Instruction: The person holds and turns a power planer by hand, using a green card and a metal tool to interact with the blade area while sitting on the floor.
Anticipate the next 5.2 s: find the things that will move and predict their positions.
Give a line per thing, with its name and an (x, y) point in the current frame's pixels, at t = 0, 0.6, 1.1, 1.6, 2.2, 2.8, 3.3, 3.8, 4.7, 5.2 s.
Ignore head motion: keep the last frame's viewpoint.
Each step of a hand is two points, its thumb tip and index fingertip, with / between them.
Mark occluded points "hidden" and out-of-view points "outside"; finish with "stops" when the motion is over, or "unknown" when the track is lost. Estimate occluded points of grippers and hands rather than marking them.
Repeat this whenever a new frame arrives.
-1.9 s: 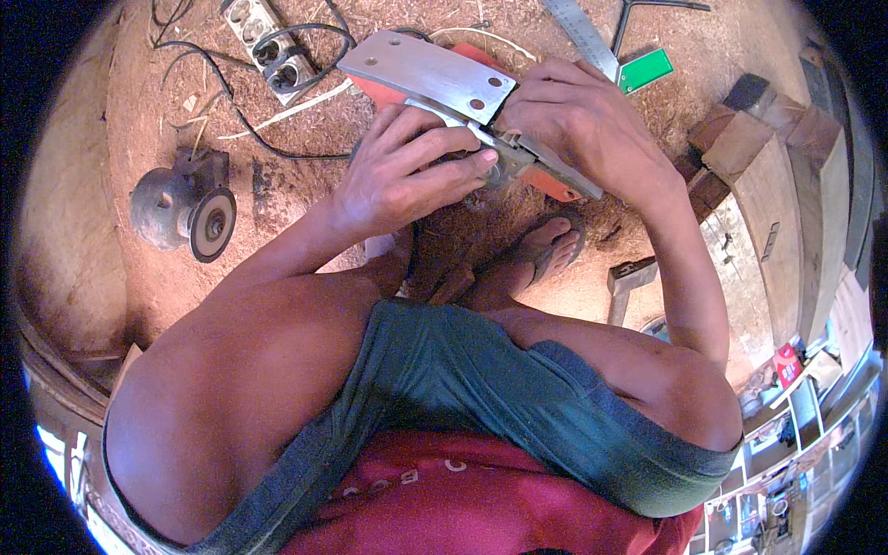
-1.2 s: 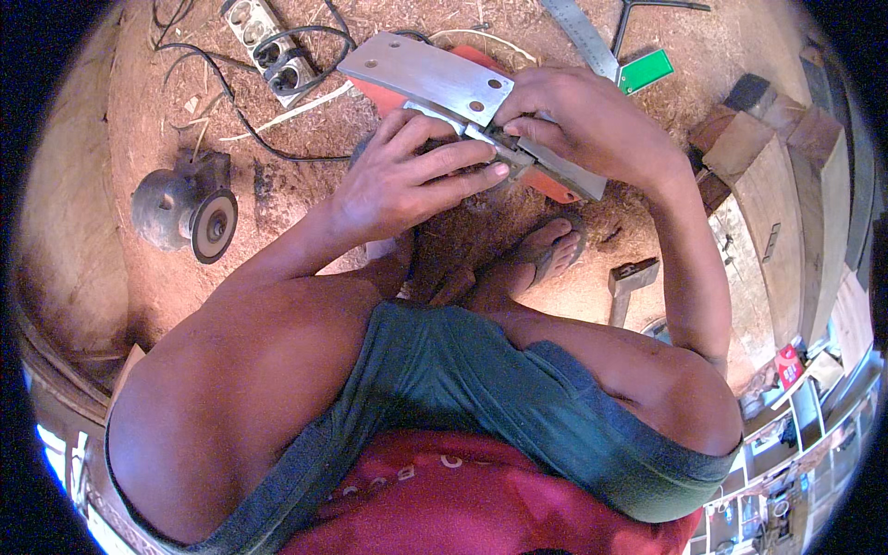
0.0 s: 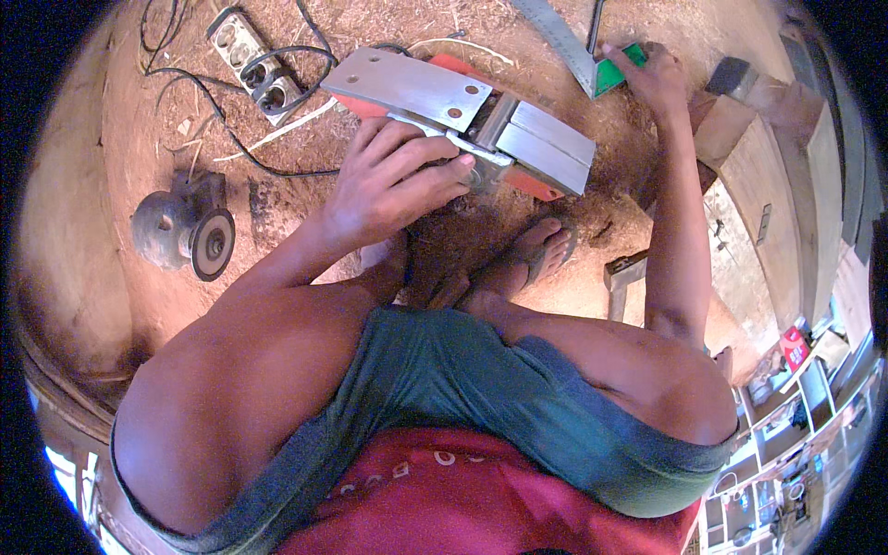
steel try square with green handle: (569, 51) (607, 47) (515, 74) (512, 81) stops
right hand: (608, 48)/(641, 50) (694, 65)/(669, 48) (655, 64)/(633, 61) (648, 63)/(627, 64) (646, 69)/(623, 72) stops

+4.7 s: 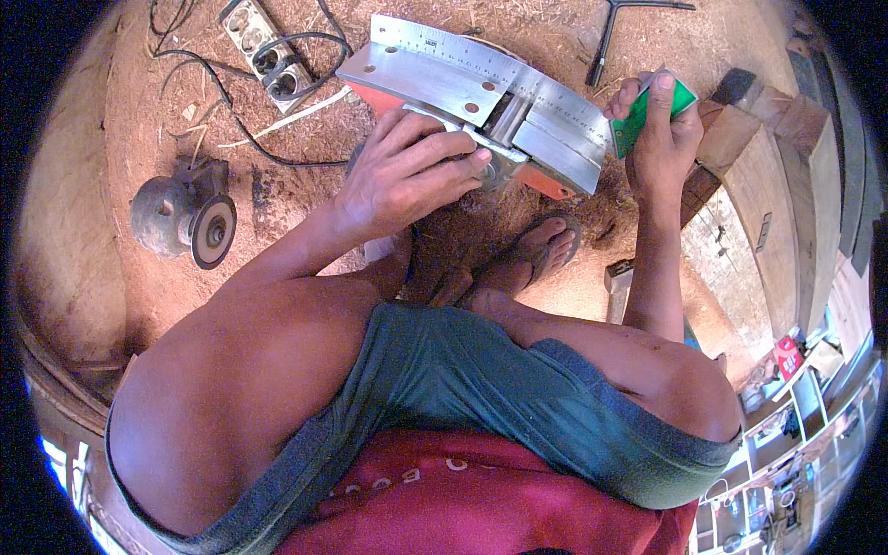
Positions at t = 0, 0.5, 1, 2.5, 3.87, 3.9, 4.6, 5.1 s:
steel try square with green handle: (526, 85) (527, 83) (531, 84) (502, 112) stops
right hand: (655, 74)/(633, 80) (654, 75)/(632, 83) (667, 82)/(643, 89) (665, 107)/(630, 112) stops

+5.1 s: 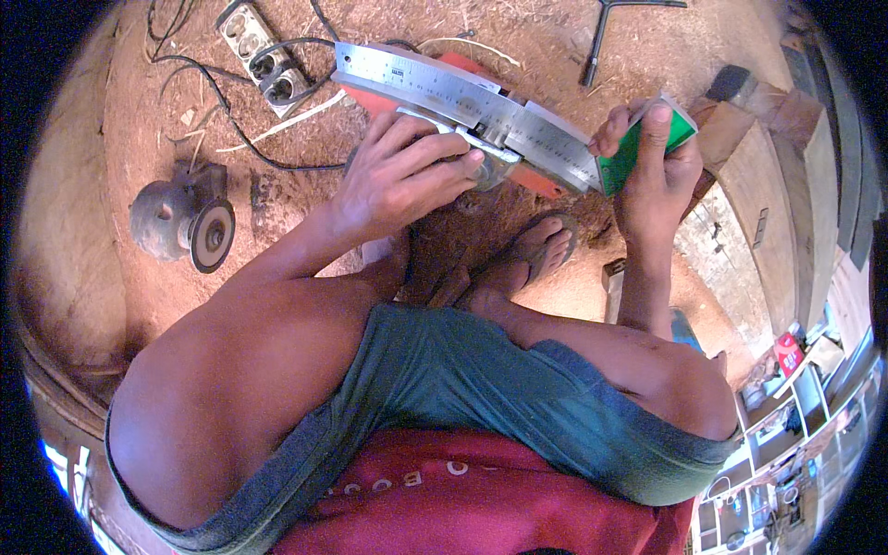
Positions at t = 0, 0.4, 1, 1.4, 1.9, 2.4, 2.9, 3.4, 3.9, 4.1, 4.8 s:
steel try square with green handle: (495, 114) (497, 113) (504, 14) outside stops
black Y-shaped socket wrench: (606, 4) (606, 4) (606, 4) (606, 4) outside outside outside (580, 4) (560, 8) (562, 10) (565, 20)
left hand: (456, 186)/(474, 158) (455, 188)/(474, 159) (451, 189)/(468, 163) (449, 191)/(470, 165) (442, 192)/(483, 168) (483, 195)/(482, 159) (465, 187)/(486, 162) (461, 187)/(493, 166) stops
right hand: (654, 104)/(621, 111) (652, 103)/(619, 115) (668, 40)/(626, 37) outside outside unknown

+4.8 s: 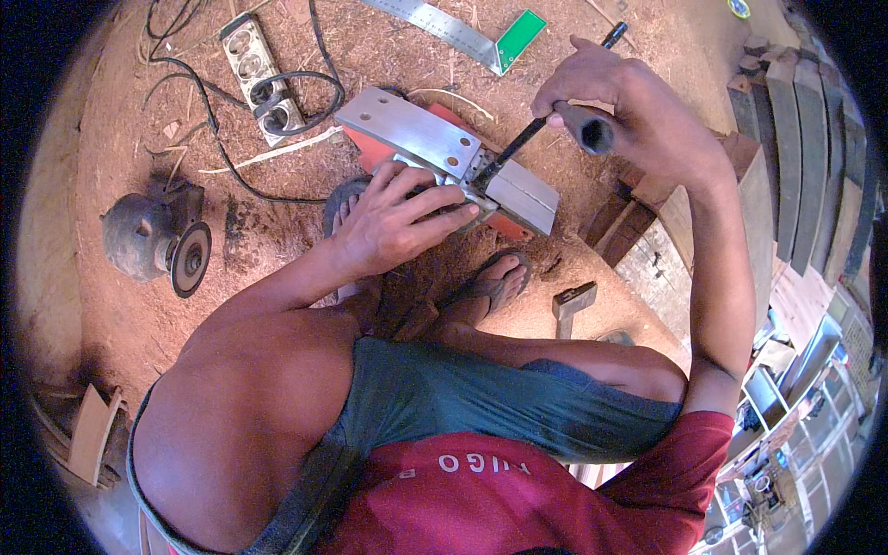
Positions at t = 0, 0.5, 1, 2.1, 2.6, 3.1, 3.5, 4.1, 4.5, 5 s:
black Y-shaped socket wrench: (561, 105) (560, 106) (559, 105) (572, 93) (571, 88) (567, 87) (566, 86) (567, 86) (571, 79) (554, 94)
left hand: (437, 230)/(471, 211) (437, 229)/(470, 211) (437, 229)/(471, 210) (436, 230)/(469, 211) (436, 231)/(471, 212) (435, 230)/(470, 211) (436, 231)/(471, 212) (436, 229)/(470, 212) (442, 212)/(444, 143) (443, 216)/(452, 128)
right hand: (555, 123)/(544, 102) (556, 117)/(546, 106) (556, 119)/(538, 105) (571, 102)/(559, 89) (564, 98)/(559, 83) (557, 97)/(556, 78) (553, 92)/(558, 70) (553, 86)/(559, 61) (564, 89)/(567, 67) (552, 110)/(545, 77)

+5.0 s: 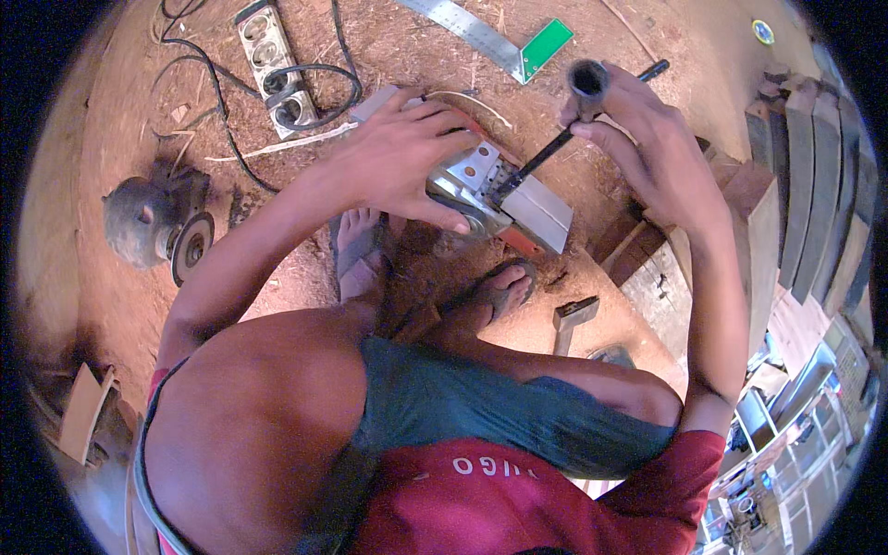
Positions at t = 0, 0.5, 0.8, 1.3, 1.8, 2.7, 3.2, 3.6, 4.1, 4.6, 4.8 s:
black Y-shaped socket wrench: (587, 118) (603, 147) (606, 149) (599, 138) (593, 130) (595, 109) (597, 102) (591, 94) (593, 94) (612, 108) (597, 120)
right hand: (579, 131)/(575, 96) (606, 165)/(582, 138) (610, 173)/(586, 153) (599, 161)/(576, 129) (595, 155)/(575, 115) (598, 119)/(593, 105) (589, 110)/(592, 84) (576, 93)/(581, 68) (566, 84)/(583, 68) (589, 93)/(606, 76) (576, 116)/(587, 94)

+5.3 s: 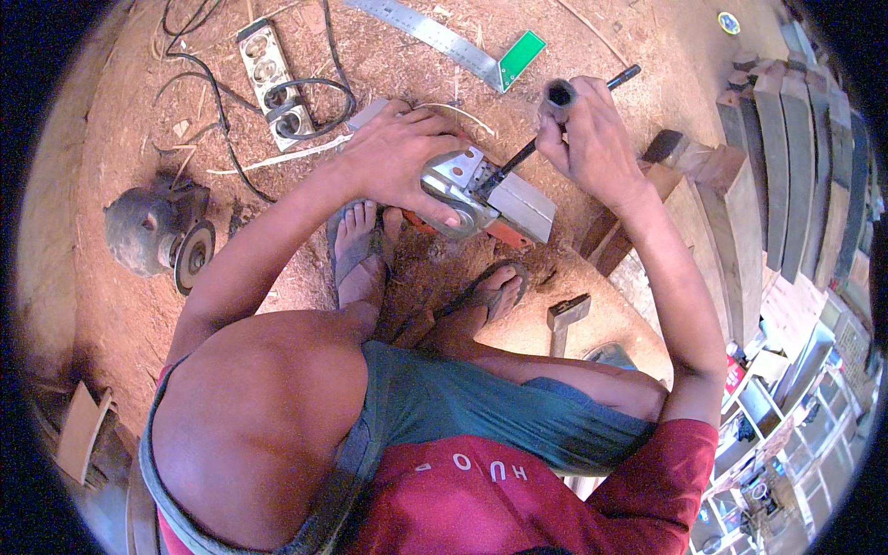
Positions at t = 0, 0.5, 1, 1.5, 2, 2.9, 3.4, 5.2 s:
black Y-shaped socket wrench: (561, 119) (553, 115) (550, 106) (581, 101) (566, 105) (558, 95) (651, 104) (645, 138)
left hand: (446, 226)/(462, 142) (450, 225)/(463, 142) (452, 224)/(461, 141) (452, 223)/(463, 144) (454, 223)/(465, 142) (454, 222)/(464, 140) (446, 106)/(446, 90) (481, 185)/(487, 176)
right hand: (539, 121)/(544, 99) (526, 113)/(536, 90) (527, 101)/(543, 80) (555, 90)/(565, 67) (539, 101)/(547, 84) (535, 92)/(551, 74) (638, 84)/(654, 78) (640, 122)/(652, 120)

